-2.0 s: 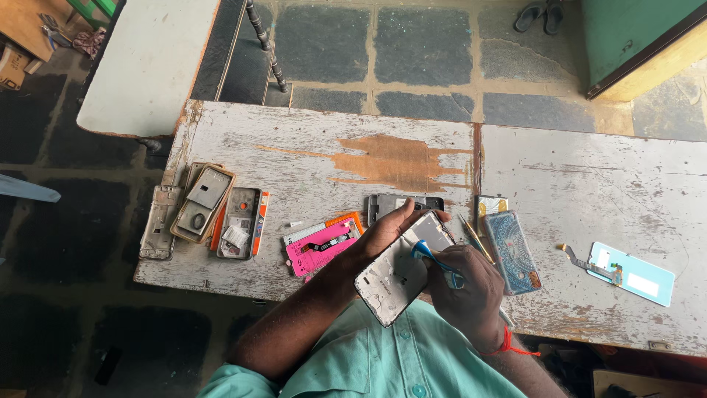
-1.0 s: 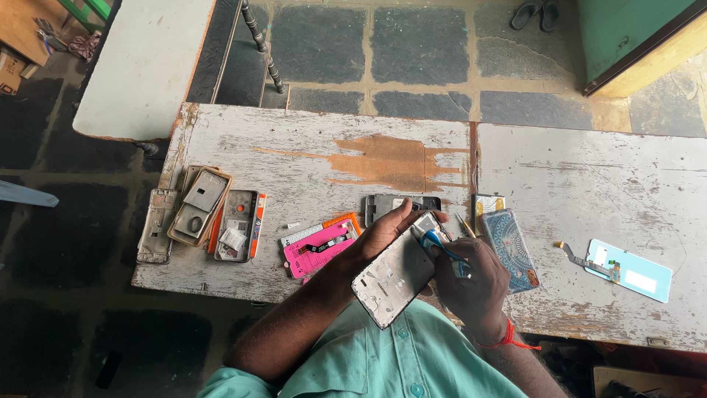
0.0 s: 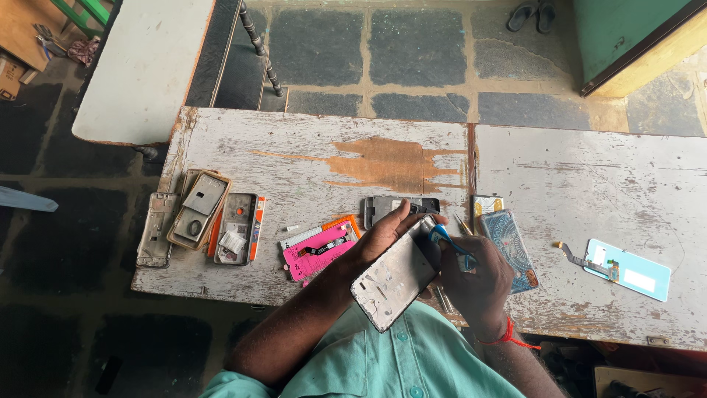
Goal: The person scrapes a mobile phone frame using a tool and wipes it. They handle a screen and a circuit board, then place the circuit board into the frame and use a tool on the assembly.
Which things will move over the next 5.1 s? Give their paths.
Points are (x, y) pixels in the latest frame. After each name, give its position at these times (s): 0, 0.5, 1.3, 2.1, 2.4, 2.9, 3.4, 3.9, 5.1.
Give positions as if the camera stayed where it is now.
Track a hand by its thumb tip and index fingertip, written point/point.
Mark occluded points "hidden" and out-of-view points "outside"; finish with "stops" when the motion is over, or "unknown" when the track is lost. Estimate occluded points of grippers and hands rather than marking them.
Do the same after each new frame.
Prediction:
silver and black phone frame: (398, 273) (400, 275) (399, 273) (410, 269) stops
blue and white glue tube: (452, 245) (455, 243) (447, 252) (469, 251) (467, 252) (467, 253) (467, 254) (467, 257) (473, 257)
left hand: (402, 200)/(444, 220) (404, 199)/(448, 219) (403, 200)/(444, 221) (398, 216)/(430, 194) (396, 218)/(429, 197) (401, 222)/(431, 201) (407, 225)/(436, 204) stops
right hand: (443, 245)/(455, 243) (448, 242)/(459, 240) (440, 251)/(451, 249) (458, 248)/(474, 249) (453, 247)/(473, 247) (454, 247)/(471, 249) (455, 250)/(468, 250) (453, 252)/(470, 253) (456, 251)/(474, 253)

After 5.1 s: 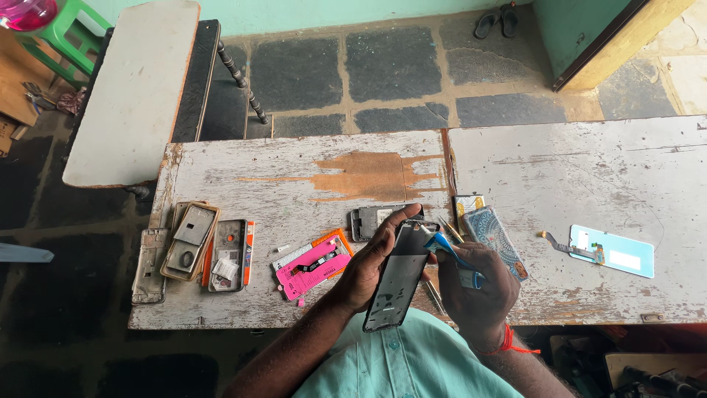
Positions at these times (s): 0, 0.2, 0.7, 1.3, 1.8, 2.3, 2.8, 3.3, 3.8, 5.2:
silver and black phone frame: (399, 276) (399, 276) (398, 275) (397, 275) (396, 274) (395, 274) (382, 277) (376, 291) (371, 300) (362, 250)
blue and white glue tube: (456, 256) (457, 256) (457, 255) (460, 255) (463, 253) (464, 254) (491, 233) (460, 218) (423, 225) (469, 253)
left hand: (388, 232)/(417, 207) (386, 230)/(416, 207) (383, 230)/(416, 206) (380, 228)/(415, 205) (378, 228)/(413, 205) (373, 225)/(412, 203) (348, 218)/(391, 201) (354, 231)/(401, 220) (350, 237)/(396, 228) (308, 215)/(355, 190)
right hand: (440, 253)/(457, 253) (441, 252)/(456, 251) (445, 251)/(459, 250) (447, 250)/(460, 250) (450, 248)/(467, 249) (452, 247)/(470, 250) (498, 230)/(501, 221) (459, 223)/(461, 213) (421, 235)/(426, 227) (463, 257)/(467, 243)

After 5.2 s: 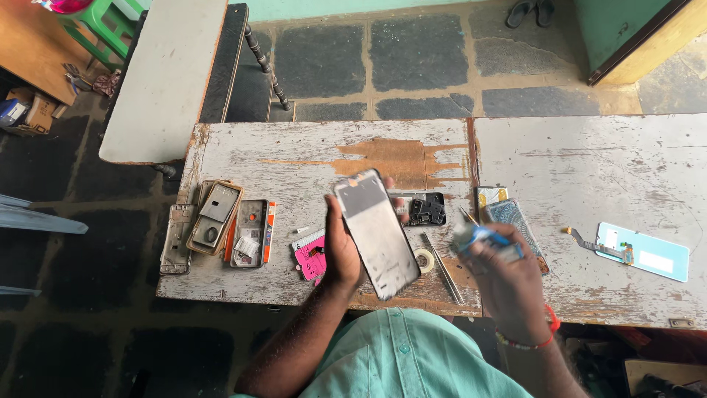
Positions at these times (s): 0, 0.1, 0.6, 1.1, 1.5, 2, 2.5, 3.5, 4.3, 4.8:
silver and black phone frame: (377, 234) (366, 222) (356, 209) (358, 211) (363, 212) (369, 214) (367, 223) (385, 258) (384, 273) (389, 274)
blue and white glue tube: (486, 243) (473, 261) (443, 296) (441, 290) (444, 283) (449, 273) (477, 258) (470, 246) (435, 241) (439, 241)
left hand: (325, 197)/(373, 175) (310, 200)/(357, 168) (298, 213)/(320, 160) (301, 217)/(320, 163) (301, 220)/(321, 164) (300, 220)/(322, 165) (299, 217)/(338, 172) (345, 231)/(347, 196) (368, 252)/(355, 215) (373, 252)/(360, 216)
right hand: (480, 247)/(484, 233) (456, 270)/(463, 256) (433, 295)/(442, 286) (430, 289)/(437, 279) (433, 280)/(442, 274) (438, 270)/(450, 266) (463, 257)/(472, 251) (458, 250)/(467, 243) (422, 238)/(433, 232) (425, 238)/(436, 232)

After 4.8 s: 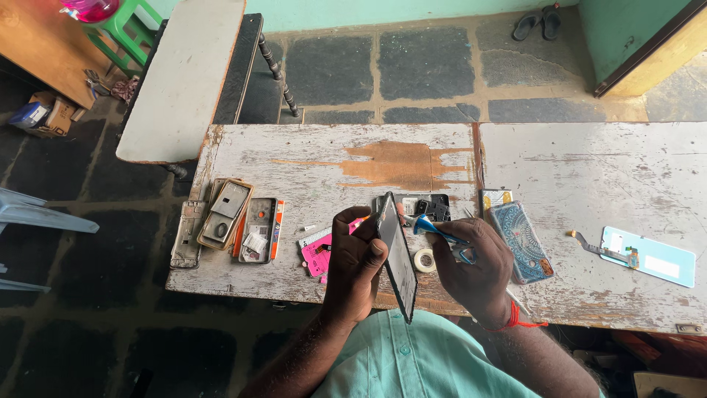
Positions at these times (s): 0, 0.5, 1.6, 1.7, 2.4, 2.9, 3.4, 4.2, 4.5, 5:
silver and black phone frame: (397, 256) (399, 259) (381, 240) (383, 242) (376, 289) (382, 281) stops
blue and white glue tube: (444, 237) (444, 235) (482, 226) (479, 236) (409, 247) (304, 261) (288, 247) (347, 240) (347, 243) (349, 219)
small white glue cap: (309, 228) (309, 228) (309, 228) (309, 228) (309, 228) (309, 228) (329, 229) (366, 232) (362, 234) (339, 226)
left hand: (380, 245)/(367, 212) (383, 247)/(371, 213) (368, 242)/(349, 203) (372, 255)/(349, 214) (353, 321)/(341, 277) (306, 259)/(316, 243) (302, 244)/(303, 235) (367, 237)/(354, 237) (366, 239)/(355, 239) (372, 216)/(357, 216)
right hand: (431, 233)/(442, 227) (435, 232)/(443, 226) (490, 222)/(489, 210) (489, 232)/(489, 222) (432, 244)/(424, 235) (327, 258)/(321, 255) (321, 214)/(319, 208) (375, 238)/(371, 234) (375, 239)/(371, 234) (363, 218)/(370, 216)

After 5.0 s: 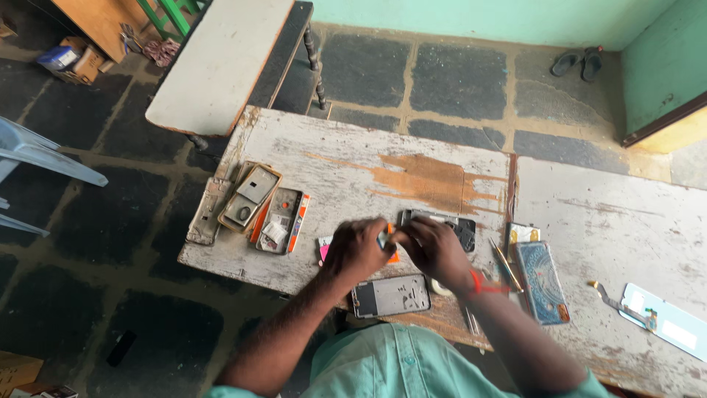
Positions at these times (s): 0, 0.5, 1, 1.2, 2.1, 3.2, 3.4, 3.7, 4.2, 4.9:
blue and white glue tube: (382, 238) (357, 217) (318, 230) (322, 233) (316, 250) stops
phone screen with pink film and flex cable: (326, 253) (326, 253) (346, 257) (349, 257) (410, 235) (422, 250) (416, 241) (425, 248) (427, 255) (432, 260)
small white glue cap: (365, 241) (344, 229) (327, 220) (329, 224) (332, 235) stops
left hand: (399, 236)/(384, 233) (366, 216)/(360, 206) (332, 239)/(317, 215) (330, 242)/(320, 223) (403, 245)/(403, 233) (382, 224)/(426, 226) (374, 213)/(431, 218) (380, 219)/(436, 224) (384, 227)/(430, 228) (374, 210)/(447, 229)
right hand: (391, 237)/(398, 236) (364, 217)/(376, 218) (364, 266)/(352, 228) (369, 272)/(353, 236) (418, 251)/(426, 222) (437, 228)/(442, 189) (425, 271)/(443, 208) (433, 270)/(451, 212) (448, 246)/(455, 215) (427, 257)/(425, 218)

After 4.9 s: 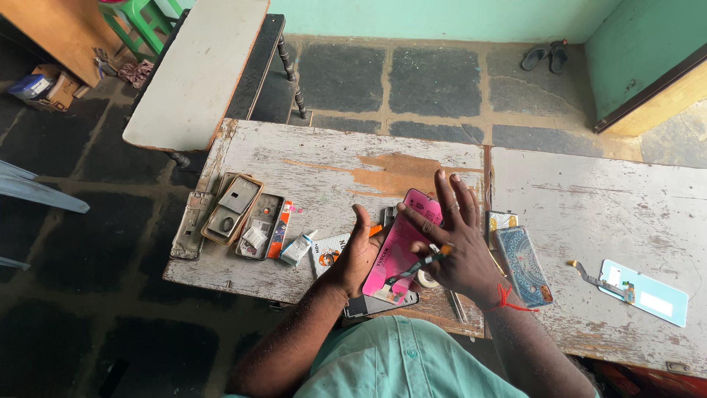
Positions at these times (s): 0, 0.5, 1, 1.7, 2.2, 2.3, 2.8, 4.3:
silver and black phone frame: (378, 305) (378, 305) (378, 305) (378, 305) (378, 305) (378, 305) (378, 305) (375, 286)
phone screen with pink film and flex cable: (404, 245) (402, 251) (399, 243) (406, 256) (422, 257) (422, 250) (440, 229) (445, 232)
left hand: (352, 205)/(424, 217) (350, 202)/(425, 232) (350, 199)/(416, 215) (378, 216)/(434, 231) (414, 266)/(396, 278) (414, 255)/(397, 271) (392, 256)/(380, 241) (364, 310)/(332, 261)
right hand: (407, 247)/(400, 208) (394, 291)/(383, 255) (421, 284)/(398, 269) (463, 231)/(453, 207) (451, 230)/(445, 233) (463, 223)/(444, 218) (466, 228)/(429, 204) (483, 215)/(427, 206)

